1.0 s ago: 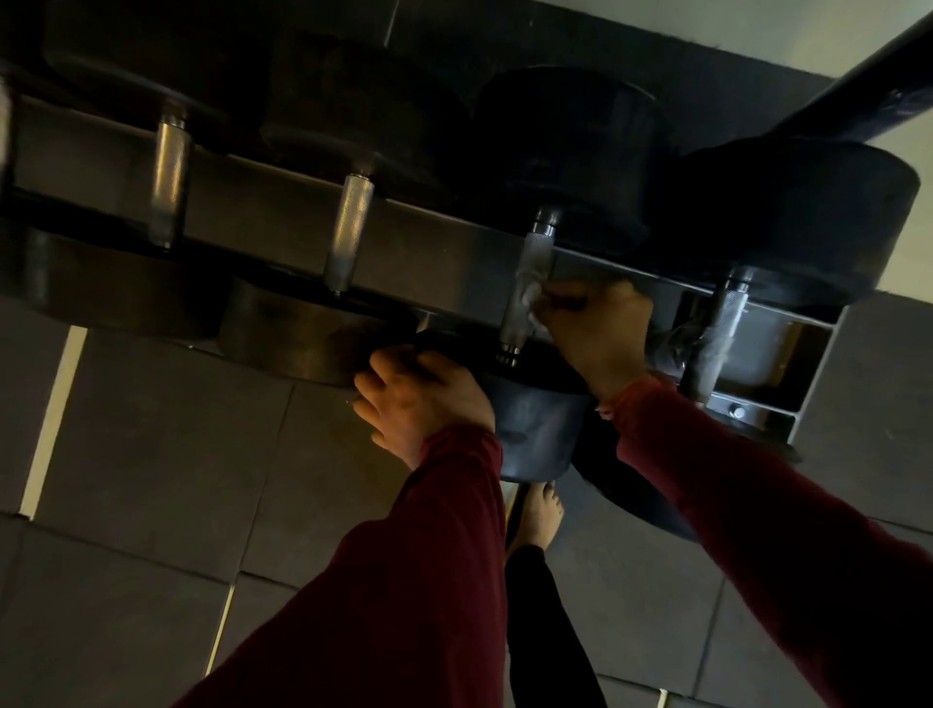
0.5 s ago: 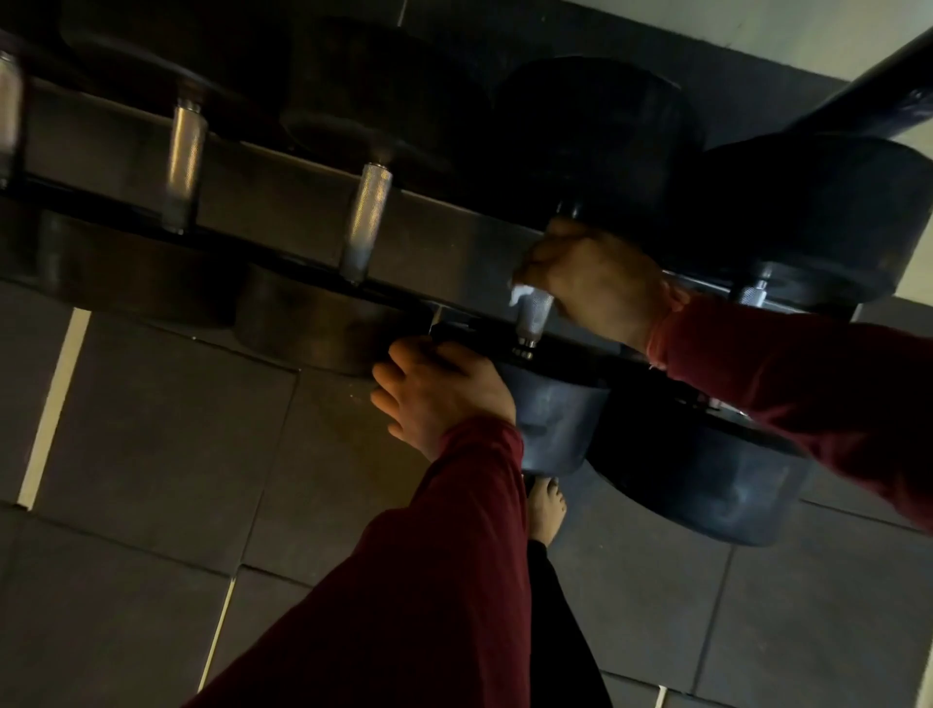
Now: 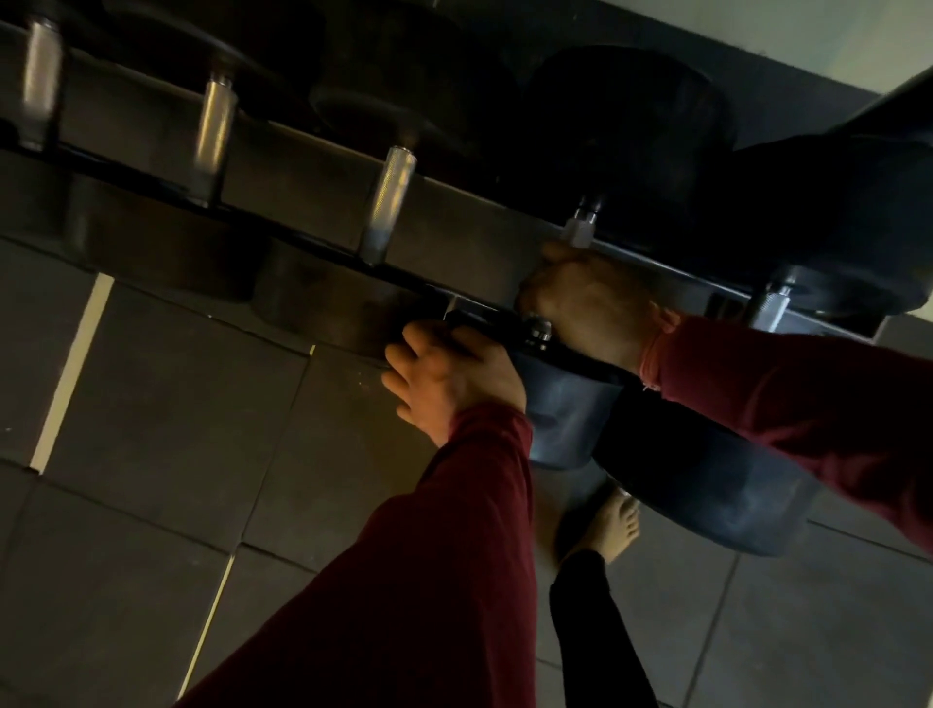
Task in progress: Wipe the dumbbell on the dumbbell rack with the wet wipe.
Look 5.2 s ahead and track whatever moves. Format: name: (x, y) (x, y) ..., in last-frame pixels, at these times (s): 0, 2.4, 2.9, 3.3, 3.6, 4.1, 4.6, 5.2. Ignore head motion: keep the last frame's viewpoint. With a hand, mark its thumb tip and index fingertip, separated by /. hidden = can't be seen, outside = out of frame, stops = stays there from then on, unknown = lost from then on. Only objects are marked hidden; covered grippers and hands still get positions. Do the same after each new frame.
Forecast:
white wet wipe: hidden hidden (752, 374) (775, 392) (770, 377) (794, 311) (811, 302) (796, 295)
left hand: (455, 334)/(434, 334) (686, 417)/(655, 399) stops
right hand: (550, 322)/(546, 325) (720, 400)/(697, 386) (751, 383)/(758, 384) (747, 404)/(767, 400) (765, 369)/(782, 365) (781, 313)/(801, 319) (809, 294)/(832, 313) (804, 331)/(800, 316)

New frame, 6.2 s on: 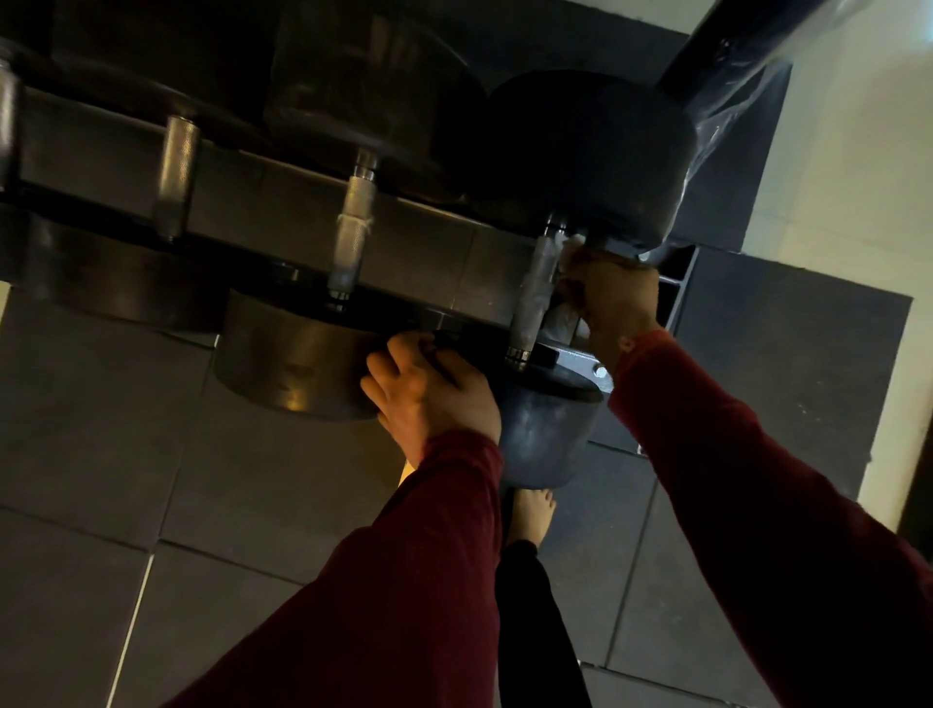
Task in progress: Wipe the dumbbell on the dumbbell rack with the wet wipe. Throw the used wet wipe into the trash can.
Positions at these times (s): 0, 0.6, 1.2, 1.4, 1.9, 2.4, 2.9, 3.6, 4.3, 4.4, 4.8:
white wet wipe: (564, 263) (559, 274) (544, 289) (517, 284) (515, 298) (551, 343) (416, 296) hidden hidden hidden hidden
left hand: (437, 357)/(430, 344) (438, 358)/(429, 346) (439, 356)/(431, 343) (439, 356)/(431, 343) (441, 357)/(430, 344) (444, 352)/(427, 345) (272, 375)/(292, 348) unknown
right hand: (567, 250)/(572, 256) (553, 264)/(552, 259) (553, 289)/(549, 280) (535, 289)/(523, 280) (557, 291)/(527, 292) (573, 344)/(550, 334) (452, 342)/(410, 293) unknown

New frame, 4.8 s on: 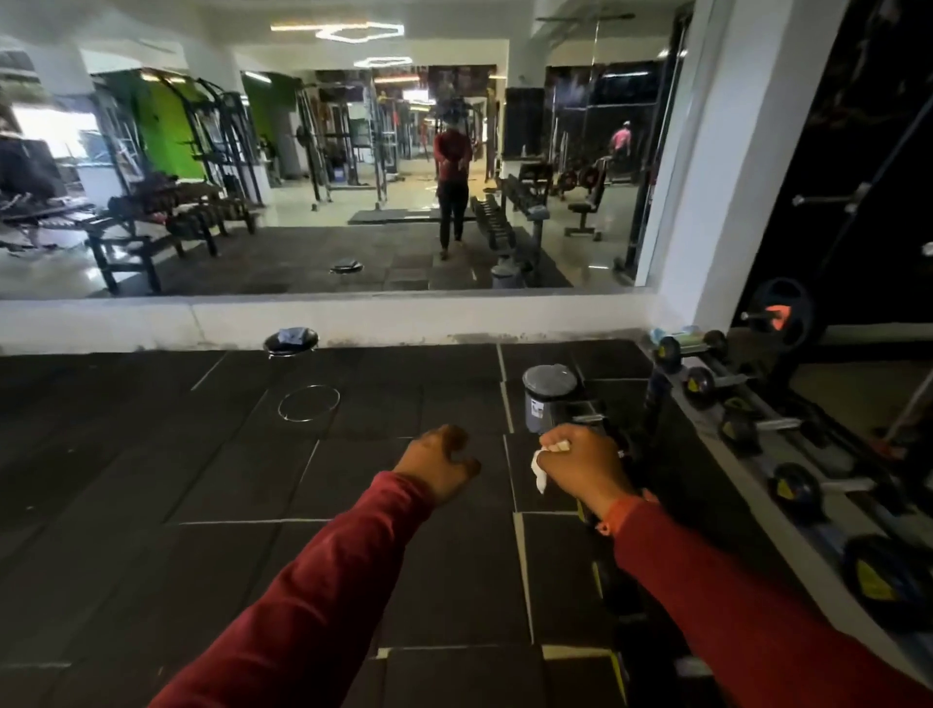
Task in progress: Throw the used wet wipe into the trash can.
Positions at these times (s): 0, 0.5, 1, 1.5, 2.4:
white wet wipe: (542, 464) (509, 352) (532, 311) (539, 293) (550, 295)
left hand: (476, 464)/(466, 439) (468, 348)/(467, 341) (504, 302)/(503, 303) (519, 288)/(521, 290) (533, 288)/(534, 290)
right hand: (545, 459)/(541, 454) (512, 345)/(507, 342) (534, 305)/(534, 307) (542, 288)/(542, 290) (553, 291)/(555, 294)

